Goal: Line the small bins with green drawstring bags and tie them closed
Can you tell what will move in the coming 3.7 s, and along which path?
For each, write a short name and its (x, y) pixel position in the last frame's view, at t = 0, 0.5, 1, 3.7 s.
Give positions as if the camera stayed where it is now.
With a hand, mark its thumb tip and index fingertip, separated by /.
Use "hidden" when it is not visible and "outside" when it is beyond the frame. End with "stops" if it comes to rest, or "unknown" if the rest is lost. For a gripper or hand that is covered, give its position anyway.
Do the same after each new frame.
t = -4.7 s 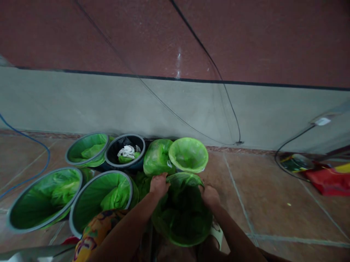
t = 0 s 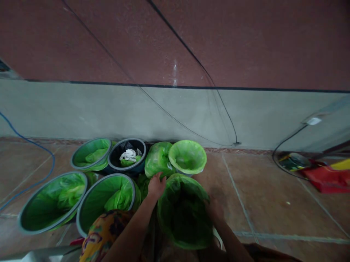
small dark bin with green lining: (185, 216) (187, 219) (186, 219) (187, 224)
left hand: (164, 178)/(163, 173) (175, 181)/(177, 180) (169, 185)/(169, 186) (181, 180)/(179, 179)
right hand: (207, 199)/(206, 198) (187, 179)/(184, 179) (189, 182)/(189, 183) (191, 180)/(188, 179)

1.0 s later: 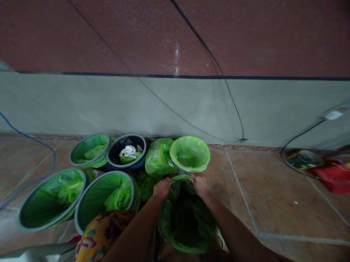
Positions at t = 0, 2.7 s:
left hand: (170, 184)/(169, 185) (182, 179)/(180, 178)

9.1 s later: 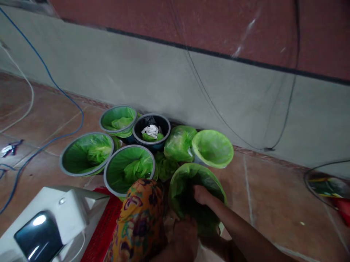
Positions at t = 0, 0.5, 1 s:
small dark bin with green lining: (196, 206) (198, 209) outside
green plastic bin liner: (197, 195) (200, 198) (195, 255)
left hand: (196, 240)/(194, 225) (187, 238)/(187, 224) outside

